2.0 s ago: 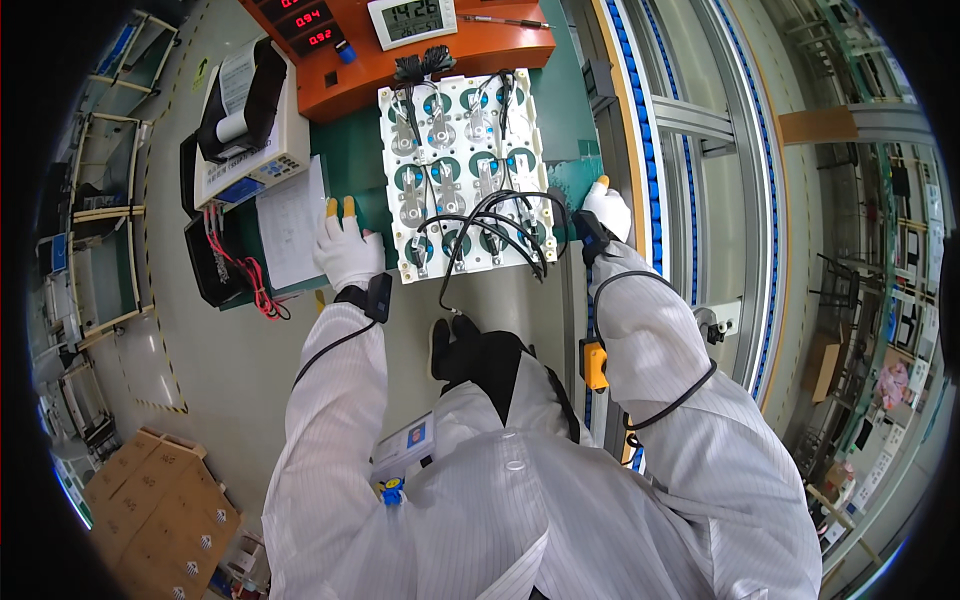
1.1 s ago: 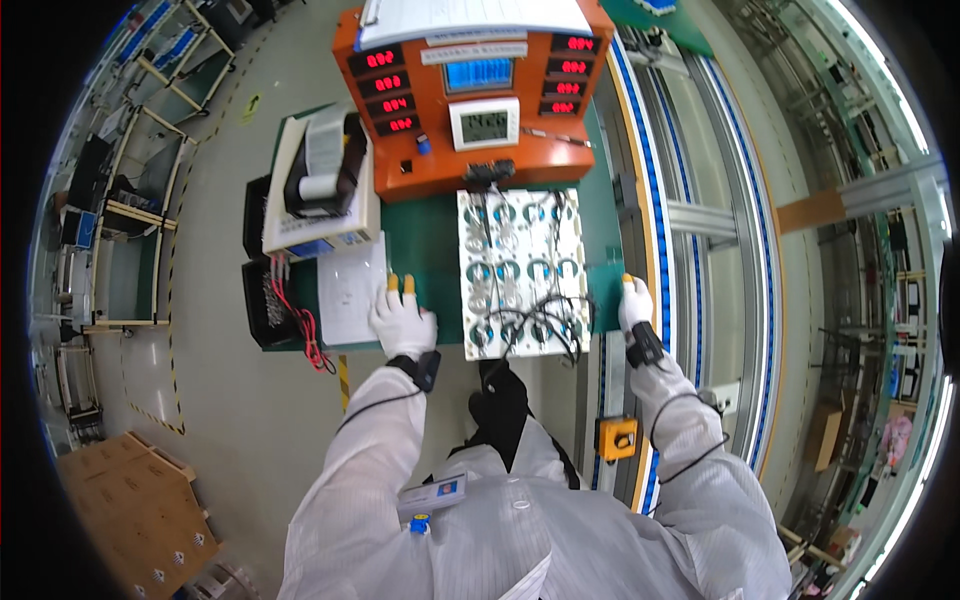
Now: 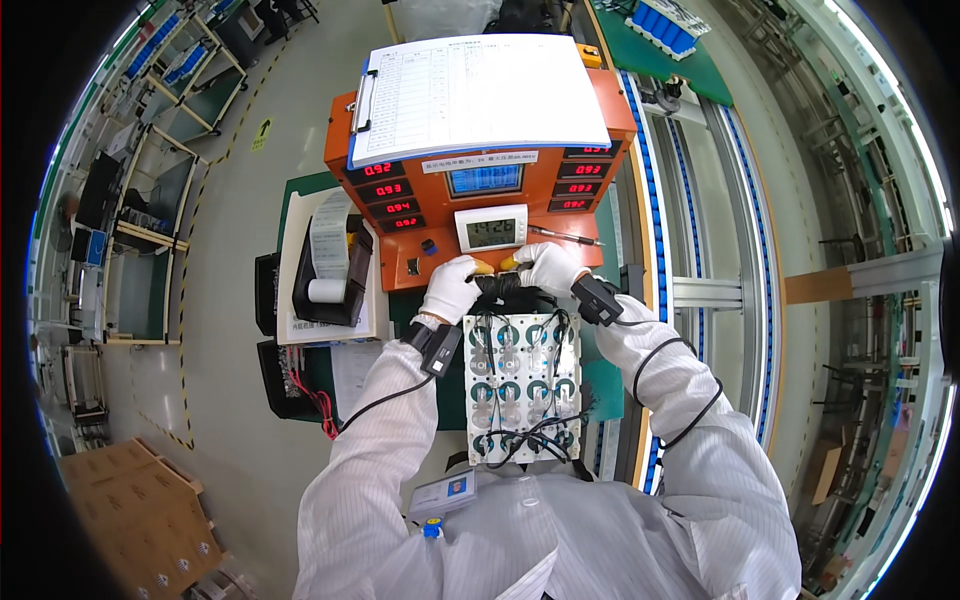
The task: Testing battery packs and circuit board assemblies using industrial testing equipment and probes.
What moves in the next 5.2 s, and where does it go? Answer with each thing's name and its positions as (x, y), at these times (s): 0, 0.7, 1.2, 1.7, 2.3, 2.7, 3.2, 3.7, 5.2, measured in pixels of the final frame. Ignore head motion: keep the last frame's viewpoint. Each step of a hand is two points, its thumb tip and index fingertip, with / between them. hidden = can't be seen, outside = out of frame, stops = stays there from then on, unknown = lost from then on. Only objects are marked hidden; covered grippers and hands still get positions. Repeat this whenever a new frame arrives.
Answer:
left hand: (482, 279)/(486, 270) (492, 289)/(495, 278) (503, 293)/(493, 247) (482, 286)/(476, 262) (486, 280)/(487, 262) (508, 285)/(509, 274) (511, 290)/(509, 280) (509, 290)/(511, 279) (500, 285)/(494, 276)
right hand: (511, 283)/(506, 268) (511, 280)/(503, 269) (520, 307)/(509, 271) (501, 323)/(496, 297) (526, 271)/(522, 270) (539, 281)/(527, 272) (542, 288)/(526, 274) (540, 286)/(526, 277) (512, 289)/(512, 267)

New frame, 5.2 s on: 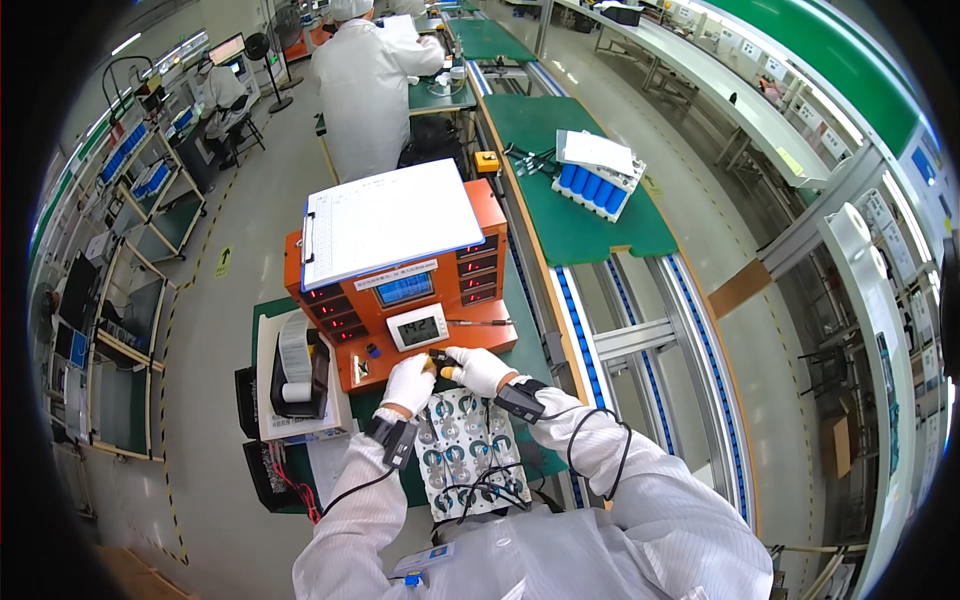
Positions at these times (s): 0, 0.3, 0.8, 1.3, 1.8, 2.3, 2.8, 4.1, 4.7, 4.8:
white battery pack with black cables: (470, 453) (470, 453) (470, 453) (475, 446) (450, 444) (437, 451) (442, 436) (446, 438) (442, 446) (448, 447)
left hand: (434, 370)/(429, 364) (413, 404)/(407, 387) (428, 521)/(434, 523) (467, 492)/(481, 505) (392, 461)/(403, 460) (391, 473)/(386, 459) (393, 501)/(389, 494) (399, 508)/(402, 510) (362, 446)/(376, 475) (377, 406)/(374, 434)
right hand: (444, 371)/(442, 353) (442, 389)/(435, 371) (445, 391)/(443, 380) (449, 387)/(443, 375) (483, 397)/(490, 388) (499, 407)/(507, 395) (550, 415)/(561, 401) (488, 372)/(501, 364) (514, 413)/(522, 439) (529, 446)/(524, 469)

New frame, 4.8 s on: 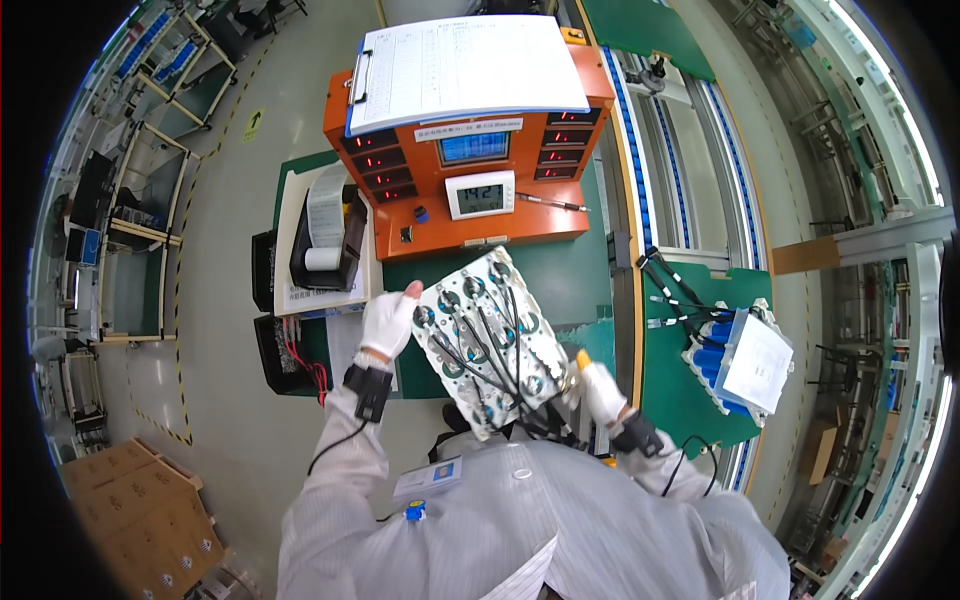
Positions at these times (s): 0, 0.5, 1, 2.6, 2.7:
white battery pack with black cables: (489, 342) (494, 322) (497, 316) (495, 308) (495, 308)
left hand: (417, 285)/(406, 316) (437, 252)/(417, 258) (486, 432)/(484, 419) (498, 427)/(499, 421) (495, 426)/(494, 420)
right hand: (577, 356)/(564, 380) (556, 381)/(541, 389) (502, 400)/(510, 385) (541, 414)/(541, 407) (538, 414)/(540, 403)

